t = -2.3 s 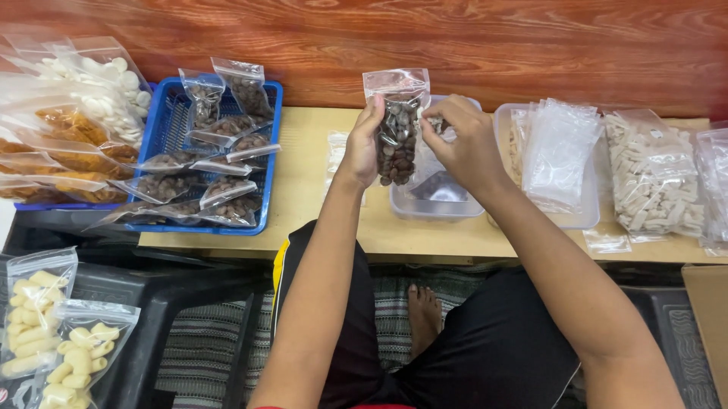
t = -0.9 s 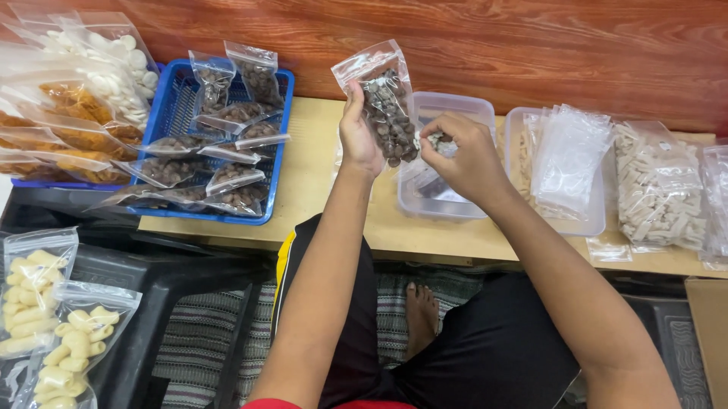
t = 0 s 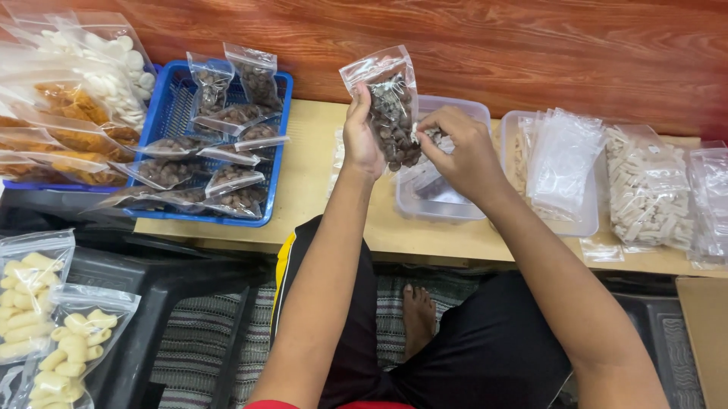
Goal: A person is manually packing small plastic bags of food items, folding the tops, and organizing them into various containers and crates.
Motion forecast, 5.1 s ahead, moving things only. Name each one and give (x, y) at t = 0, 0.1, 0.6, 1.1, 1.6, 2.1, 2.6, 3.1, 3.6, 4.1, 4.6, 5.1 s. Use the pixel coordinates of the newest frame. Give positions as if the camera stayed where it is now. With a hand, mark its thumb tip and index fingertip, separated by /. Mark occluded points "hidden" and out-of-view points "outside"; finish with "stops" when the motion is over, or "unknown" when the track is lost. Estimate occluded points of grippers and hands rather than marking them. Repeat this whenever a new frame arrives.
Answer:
small zip bag of dark brown snacks: (388, 109) (386, 106) (383, 106) (390, 112) (385, 106) (388, 109) (384, 108) (386, 109) (413, 118) (426, 147) (412, 144) (350, 124)
crumpled white tissue: (432, 137) (436, 143) (436, 141) (431, 138) (434, 148) (409, 145) (419, 141) (404, 152) (406, 145) (454, 113) (452, 106) (390, 98)
left hand: (359, 81)/(386, 75) (358, 81)/(378, 73) (354, 80)/(372, 72) (363, 81)/(385, 75) (358, 78)/(370, 69) (361, 81)/(374, 72) (352, 82)/(369, 73) (355, 84)/(372, 75) (399, 90)/(411, 84) (433, 113)/(448, 124) (414, 119)/(432, 125) (342, 105)/(355, 110)
right hand: (419, 132)/(419, 134) (422, 143)/(426, 143) (422, 143)/(425, 141) (419, 135)/(418, 135) (420, 149)/(423, 151) (412, 145)/(408, 146) (419, 140)/(417, 142) (407, 156)/(404, 157) (408, 150)/(405, 153) (447, 108)/(447, 106) (443, 105)/(439, 100) (364, 96)/(359, 95)

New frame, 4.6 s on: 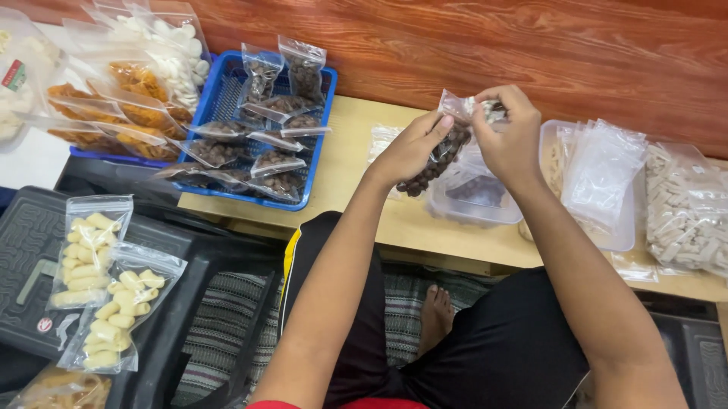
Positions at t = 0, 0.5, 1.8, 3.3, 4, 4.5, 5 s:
small zip bag of dark brown snacks: (444, 145) (353, 123) (185, 107) (216, 92) (210, 91) (203, 86) (200, 86)
small zip bag of dark brown snacks: (260, 74) (260, 74) (245, 70) (261, 65) (249, 70) (245, 70) (242, 68)
small zip bag of dark brown snacks: (304, 68) (304, 68) (304, 68) (273, 79) (257, 83) stops
crumpled white tissue: (487, 110) (426, 99) (268, 46) hidden (272, 40) (268, 43) (263, 46)
left hand: (448, 121)/(466, 128) (381, 103)/(392, 109) (234, 122)/(211, 111) (271, 116)/(247, 91) (258, 111)/(244, 106) (246, 104)/(232, 98) (241, 104)/(230, 96)
right hand: (478, 109)/(474, 104) (401, 95)/(396, 95) (253, 46)/(254, 47) (288, 44)/(275, 35) (265, 46)/(255, 47) (267, 53)/(260, 57) (255, 54)/(235, 50)

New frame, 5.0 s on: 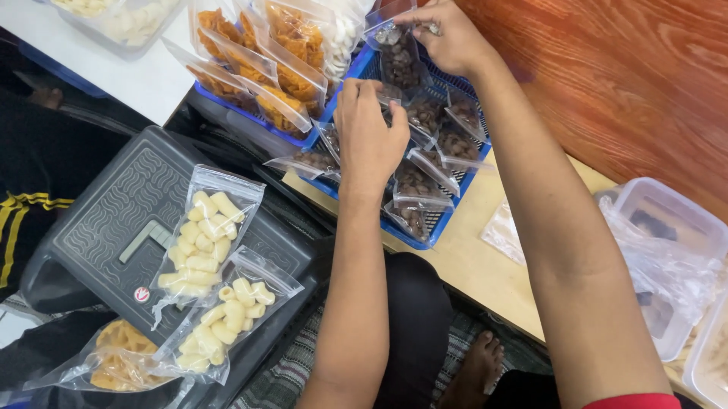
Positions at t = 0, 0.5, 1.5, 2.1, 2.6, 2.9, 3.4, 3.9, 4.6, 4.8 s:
small zip bag of dark brown snacks: (387, 100) (385, 98) (396, 107) (379, 127) stops
small zip bag of dark brown snacks: (397, 48) (402, 49) (450, 37) (551, 149) (580, 190) (608, 197) (639, 217) (650, 233) (636, 238) (659, 243)
crumpled white tissue: (432, 27) hidden hidden (635, 197) (632, 209) (686, 203) (710, 210) outside (717, 215) outside
left hand: (394, 108)/(383, 91) (390, 104)/(380, 100) (396, 110)/(386, 88) (548, 176)/(541, 108) (603, 198)/(590, 164) (634, 212)/(625, 167) (665, 245)/(666, 187) (677, 267)/(687, 229) (658, 267)/(675, 236) (682, 275)/(700, 242)
right hand: (417, 33)/(397, 21) (432, 36)/(405, 29) (491, 43)/(457, 20) (624, 161)/(597, 126) (649, 201)/(643, 159) (663, 203)/(727, 185) (690, 217)/(719, 194) (714, 226)/outside (699, 229)/(713, 226) outside

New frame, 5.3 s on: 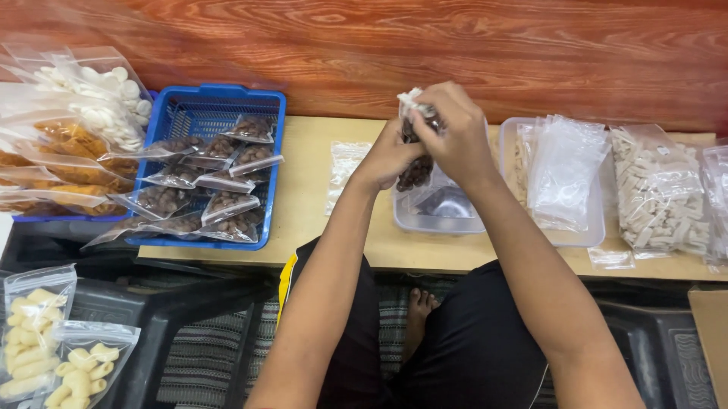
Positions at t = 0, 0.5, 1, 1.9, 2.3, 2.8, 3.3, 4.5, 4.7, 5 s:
small zip bag of dark brown snacks: (414, 142) (412, 142) (408, 142) (398, 133) (394, 128) (384, 127) (392, 137) (383, 125) (371, 123) (376, 125)
crumpled white tissue: (411, 102) (409, 104) (425, 104) (389, 142) (381, 178) (374, 152) (401, 108) (404, 124) (404, 153) (389, 148)
left hand: (436, 152)/(437, 131) (431, 158)/(435, 131) (421, 154)/(429, 129) (368, 87)/(409, 90) (356, 88)/(407, 82) (341, 91)/(365, 80) (359, 80)/(404, 90) (339, 89)/(366, 81) (319, 91)/(387, 103) (328, 90)/(387, 97)
right hand: (412, 111)/(414, 106) (414, 112)/(415, 106) (430, 111)/(429, 103) (394, 146)/(394, 150) (383, 177)/(383, 173) (383, 159)/(382, 152) (404, 117)/(404, 116) (402, 137)/(397, 130) (403, 160)/(403, 158) (401, 159)/(397, 154)

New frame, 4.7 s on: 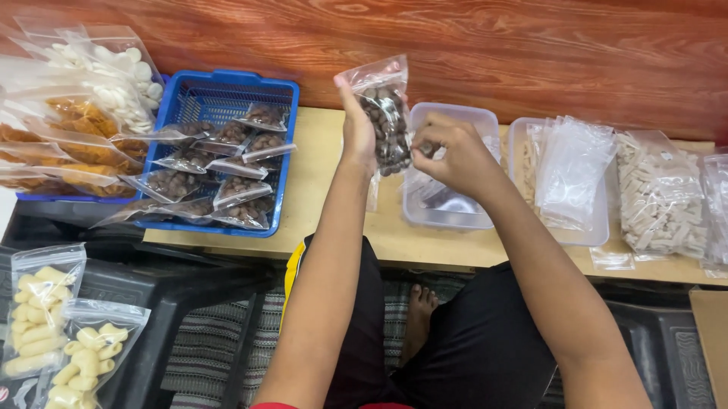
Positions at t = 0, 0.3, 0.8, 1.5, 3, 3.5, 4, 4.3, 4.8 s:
small zip bag of dark brown snacks: (383, 116) (388, 118) (387, 115) (373, 112) (414, 140) (416, 149) (416, 142) (415, 146) (411, 139)
crumpled white tissue: (416, 148) (403, 142) (373, 176) (398, 151) (426, 106) (428, 108) (439, 107) (426, 107) (429, 102)
left hand: (333, 81)/(400, 97) (341, 80)/(399, 91) (338, 83)/(399, 94) (319, 80)/(387, 94) (400, 85)/(416, 90) (415, 94)/(426, 105) (400, 90)/(437, 123) (407, 95)/(442, 120) (381, 86)/(441, 113)
right hand: (415, 155)/(416, 153) (414, 154)/(411, 149) (386, 185)/(381, 183) (405, 164)/(405, 160) (433, 119)/(426, 112) (432, 120)/(420, 113) (449, 114)/(441, 110) (435, 118)/(429, 111) (439, 114)/(429, 108)

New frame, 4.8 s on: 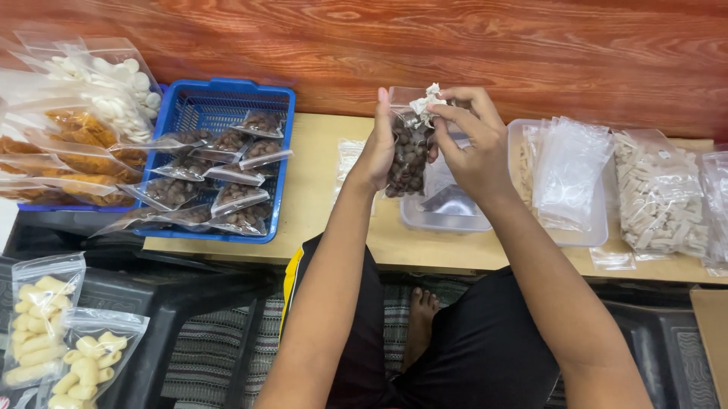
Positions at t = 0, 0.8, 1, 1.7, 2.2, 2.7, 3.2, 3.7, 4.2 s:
small zip bag of dark brown snacks: (409, 141) (419, 141) (416, 143) (402, 124) (381, 116) (389, 121) (403, 131) (420, 142) (420, 155)
crumpled white tissue: (427, 103) (441, 99) (423, 104) (392, 137) (385, 172) (402, 135) (414, 110) (442, 97) (426, 106)
left hand: (378, 88)/(439, 114) (401, 90)/(445, 111) (404, 87)/(418, 91) (369, 72)/(413, 81) (327, 87)/(397, 100) (349, 59)/(390, 87) (366, 73)/(388, 84) (404, 98)/(440, 108) (412, 103)/(441, 115)
right hand: (436, 116)/(426, 110) (443, 107)/(439, 103) (426, 113)/(423, 108) (403, 145)/(397, 146) (394, 181)/(391, 179) (401, 137)/(399, 132) (416, 120)/(414, 111) (440, 103)/(438, 99) (425, 118)/(421, 114)

